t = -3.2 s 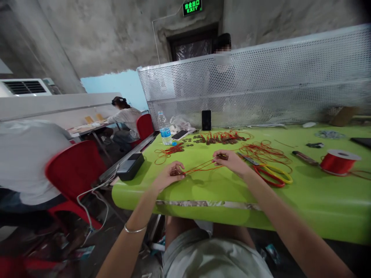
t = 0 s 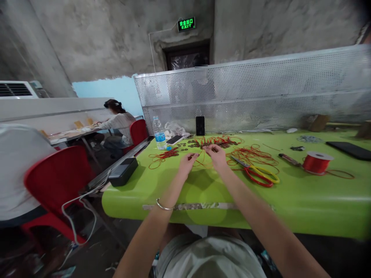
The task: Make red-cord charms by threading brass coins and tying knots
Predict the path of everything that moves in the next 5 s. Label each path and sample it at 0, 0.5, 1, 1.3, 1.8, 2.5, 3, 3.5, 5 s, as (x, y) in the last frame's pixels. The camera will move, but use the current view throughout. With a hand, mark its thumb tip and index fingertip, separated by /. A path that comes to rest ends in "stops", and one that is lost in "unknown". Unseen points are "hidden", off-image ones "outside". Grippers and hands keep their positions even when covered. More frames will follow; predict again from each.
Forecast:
right hand: (203, 147)/(209, 149) (207, 149)/(211, 151) (212, 151)/(216, 147) (214, 149)/(218, 147) (216, 148)/(220, 145) (208, 148)/(212, 145) (208, 150)/(212, 147) stops

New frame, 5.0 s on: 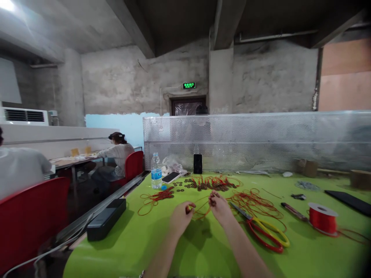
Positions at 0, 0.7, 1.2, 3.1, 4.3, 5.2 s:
left hand: (192, 208)/(195, 208) (185, 205)/(188, 206) (184, 204)/(190, 204) unknown
right hand: (209, 197)/(210, 192) (206, 202)/(203, 201) (208, 202)/(203, 202) (212, 203)/(209, 203) (207, 208)/(203, 207) (208, 218)/(205, 214)

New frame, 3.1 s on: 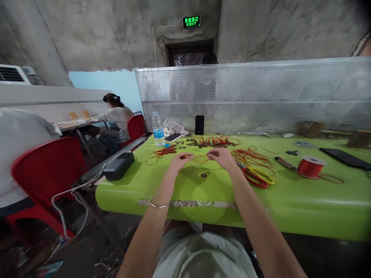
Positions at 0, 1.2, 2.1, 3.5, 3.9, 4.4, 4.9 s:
brass coin: (203, 175) (203, 175) (203, 175) (203, 176) (202, 174) (203, 159) (203, 156)
right hand: (209, 156)/(206, 156) (204, 160)/(201, 159) (204, 166)/(202, 164) (204, 178)/(202, 176) (205, 178)/(202, 176) (203, 160)/(207, 157) (205, 156)/(207, 154)

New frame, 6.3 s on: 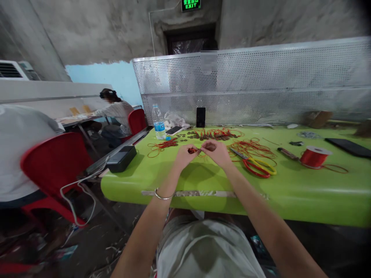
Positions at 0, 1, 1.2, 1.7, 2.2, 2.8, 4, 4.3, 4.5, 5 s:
left hand: (203, 150)/(199, 153) (194, 146)/(201, 146) (195, 144)/(202, 147) (197, 146)/(193, 146) (194, 146)/(192, 146) (195, 147)/(193, 147) (199, 147)/(199, 146) (199, 148)/(198, 148) (200, 149)/(200, 146) (201, 152)/(202, 146)
right hand: (201, 149)/(203, 147) (210, 133)/(214, 133) (209, 133)/(213, 132) (211, 131)/(213, 129) (212, 141)/(209, 137) (199, 144)/(198, 148) (201, 142)/(203, 146) (201, 143)/(203, 146) (202, 142)/(203, 145) (204, 141)/(204, 144)

